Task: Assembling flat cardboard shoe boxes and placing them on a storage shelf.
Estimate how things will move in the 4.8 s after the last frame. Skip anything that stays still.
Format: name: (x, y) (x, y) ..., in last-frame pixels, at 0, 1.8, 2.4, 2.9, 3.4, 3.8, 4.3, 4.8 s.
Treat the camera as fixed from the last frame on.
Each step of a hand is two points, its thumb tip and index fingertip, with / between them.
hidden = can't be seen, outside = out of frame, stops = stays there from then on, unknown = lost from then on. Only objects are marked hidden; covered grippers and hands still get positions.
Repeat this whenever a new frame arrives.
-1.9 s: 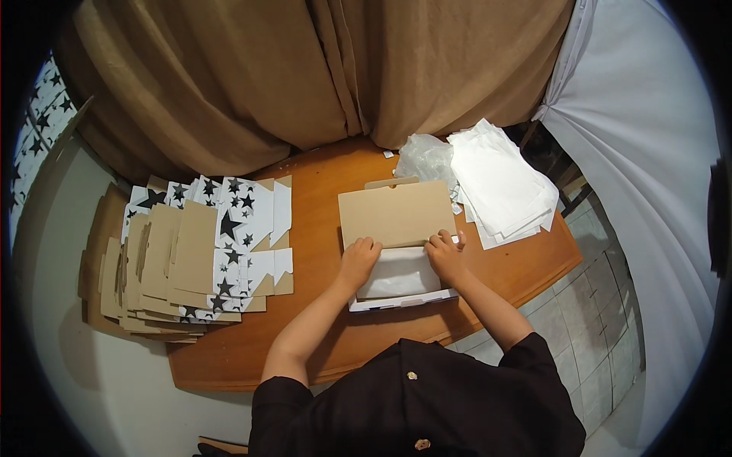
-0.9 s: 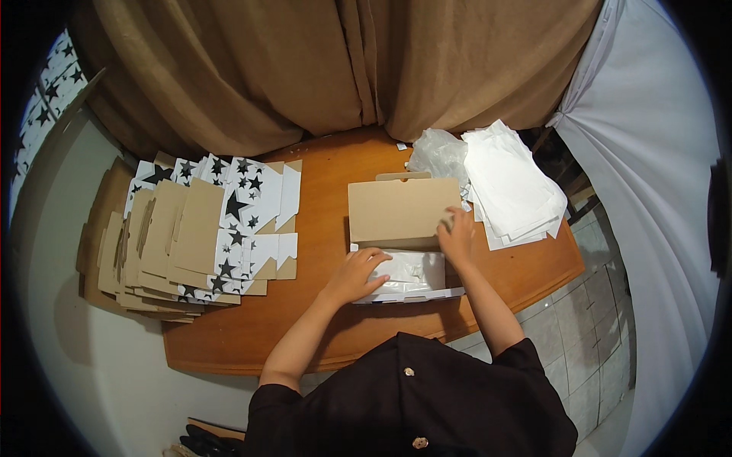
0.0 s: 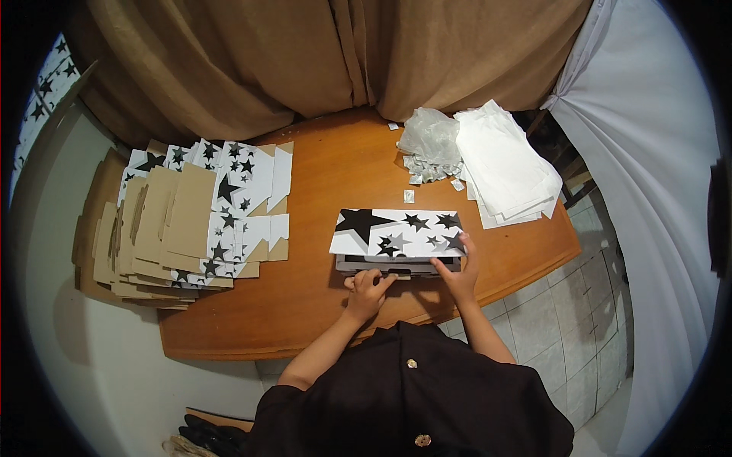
star-patterned shoe box: (398, 239) (398, 239) (348, 244) (286, 284) hidden hidden hidden hidden
left hand: (382, 287)/(394, 276) (370, 276)/(376, 262) (364, 302)/(344, 282) (366, 345)/(294, 347) outside unknown
right hand: (437, 261)/(464, 237) (405, 274)/(408, 264) (401, 253)/(401, 242) (375, 328)/(385, 297) (260, 453)/outside unknown

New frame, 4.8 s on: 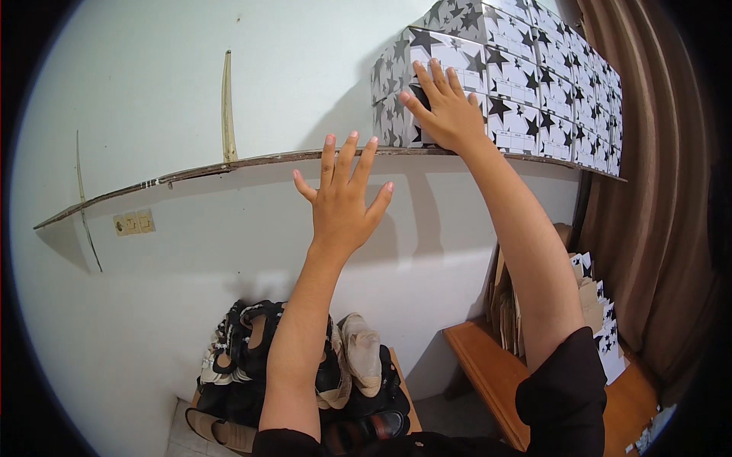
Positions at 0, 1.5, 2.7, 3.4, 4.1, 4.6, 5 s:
star-patterned shoe box: (598, 320) (598, 320) (612, 336) hidden (644, 423) (634, 428) outside
left hand: (387, 188)/(374, 145) (537, 449)/(543, 442) (583, 373)/(589, 372) (616, 378)/(617, 382) (607, 393)/(611, 398) (593, 396)/(598, 397) (550, 431)/(553, 428)
right hand: (404, 101)/(419, 65) (568, 450)/(575, 441) (565, 437)/(571, 433) unknown

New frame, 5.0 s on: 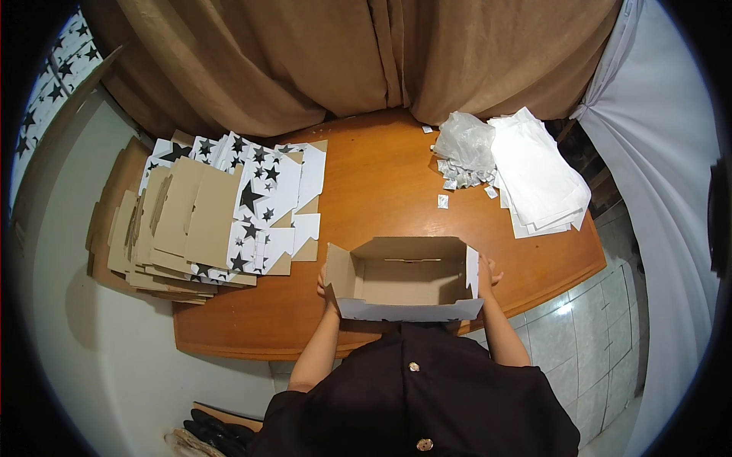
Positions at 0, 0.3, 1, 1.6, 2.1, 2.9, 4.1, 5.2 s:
star-patterned shoe box: (405, 280) (409, 274) (410, 275) (408, 271) (411, 275) (409, 278) (398, 247) (398, 246)
left hand: (338, 268)/(338, 258) (336, 264)/(328, 256) (402, 303)/(395, 281) (394, 295)/(385, 280) (361, 291)/(368, 281) (376, 273)/(345, 244) (349, 287)/(333, 255) (398, 297)/(396, 271)
right hand: (469, 263)/(466, 256) (488, 253)/(487, 250) (478, 265)/(480, 238) (451, 272)/(475, 237) (464, 258)/(472, 242) (451, 269)/(472, 242) (461, 275)/(466, 254) (407, 286)/(417, 256)

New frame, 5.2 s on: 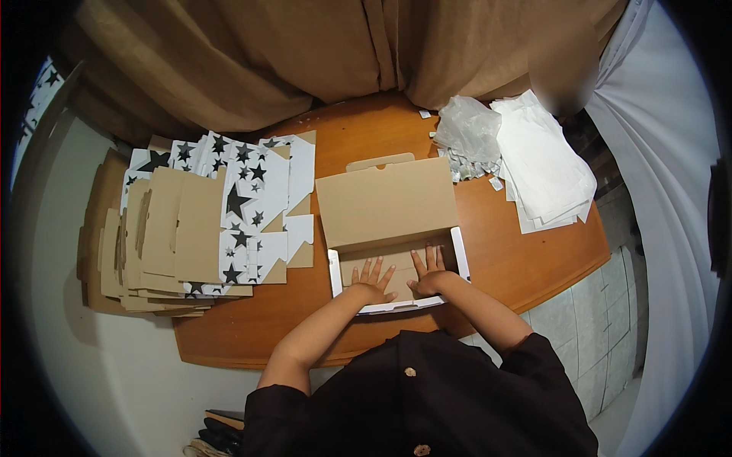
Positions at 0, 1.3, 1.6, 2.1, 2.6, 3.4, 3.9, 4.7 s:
star-patterned shoe box: (393, 246) (395, 227) stops
white tissue paper sheet: (546, 159) (546, 159) (547, 159) (541, 191) (430, 235) (408, 249) (405, 256) (406, 244)
small silica gel packet: (495, 183) (495, 183) (495, 183) (495, 183) (495, 183) (495, 183) (490, 200) (481, 225)
left hand: (397, 298)/(393, 269) (395, 253)/(398, 245) (387, 247)/(389, 239) (406, 238)/(408, 236) (381, 256)/(372, 257) (404, 275)/(419, 259) (411, 272)/(425, 255) (412, 250)/(400, 240)
right hand: (406, 286)/(414, 252) (541, 202)/(546, 191) (543, 212)/(547, 204) (499, 229)/(501, 225) (426, 301)/(429, 279) (494, 213)/(498, 200) (489, 207)/(496, 200) (485, 222)/(479, 221)

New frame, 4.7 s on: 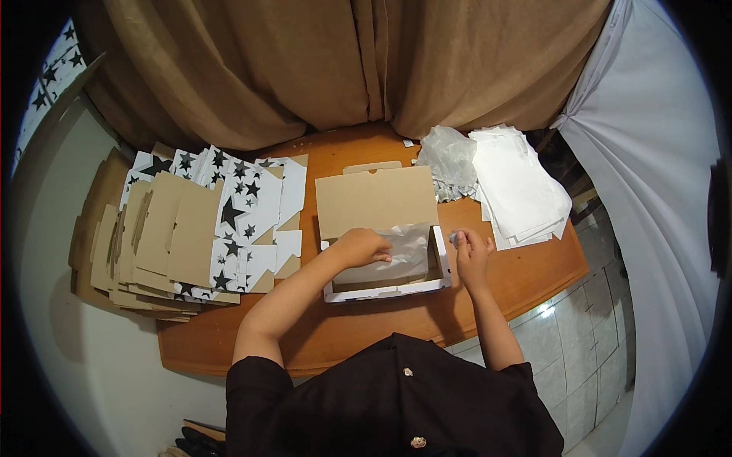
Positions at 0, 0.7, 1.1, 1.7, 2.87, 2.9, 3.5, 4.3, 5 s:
star-patterned shoe box: (381, 236) (381, 236) (381, 236) (381, 236) (381, 236) (381, 236) (384, 247) (389, 272) (388, 269)
white tissue paper sheet: (387, 255) (391, 253) (397, 262) (387, 264) (389, 268) (387, 266) (387, 271) hidden hidden
left hand: (391, 262)/(381, 254) (395, 295)/(396, 289) (392, 268)/(389, 265) (371, 249)/(379, 241) (369, 284)/(372, 277) (368, 281)/(370, 275) (371, 317)/(366, 300) (377, 322)/(377, 313) (359, 296)/(358, 284)
right hand: (459, 235)/(454, 235) (402, 285)/(405, 282) (422, 246)/(419, 246) (414, 270)/(412, 266) (399, 241)/(401, 229) (402, 235)/(404, 220) (450, 216)/(461, 197) (421, 298)/(448, 267) (420, 298)/(432, 285)

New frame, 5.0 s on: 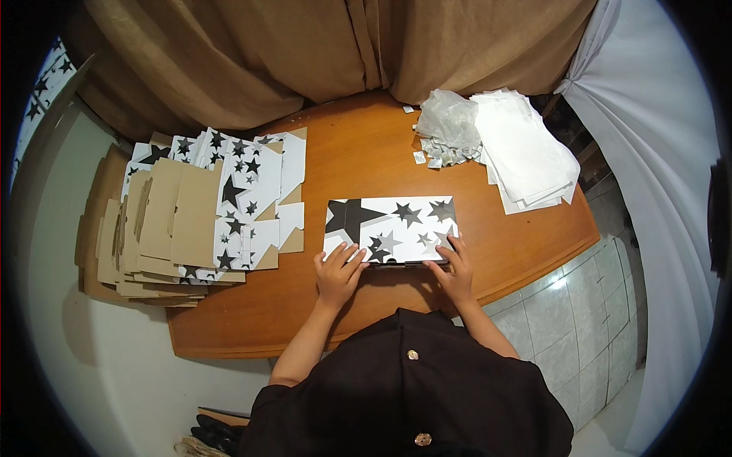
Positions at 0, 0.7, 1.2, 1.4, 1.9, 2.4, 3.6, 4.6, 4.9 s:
star-patterned shoe box: (391, 232) (393, 232) (390, 231) (391, 228) (388, 231) (382, 257) hidden hidden hidden
left hand: (365, 265)/(363, 253) (367, 270)/(365, 255) (367, 269)/(365, 255) (368, 267)/(365, 255) (354, 266)/(357, 257) (403, 312)/(372, 285) unknown
right hand: (428, 265)/(440, 251) (400, 276)/(397, 269) (399, 272)/(396, 265) (402, 262)/(402, 252) (441, 211)/(444, 192) (450, 233)/(443, 242) unknown

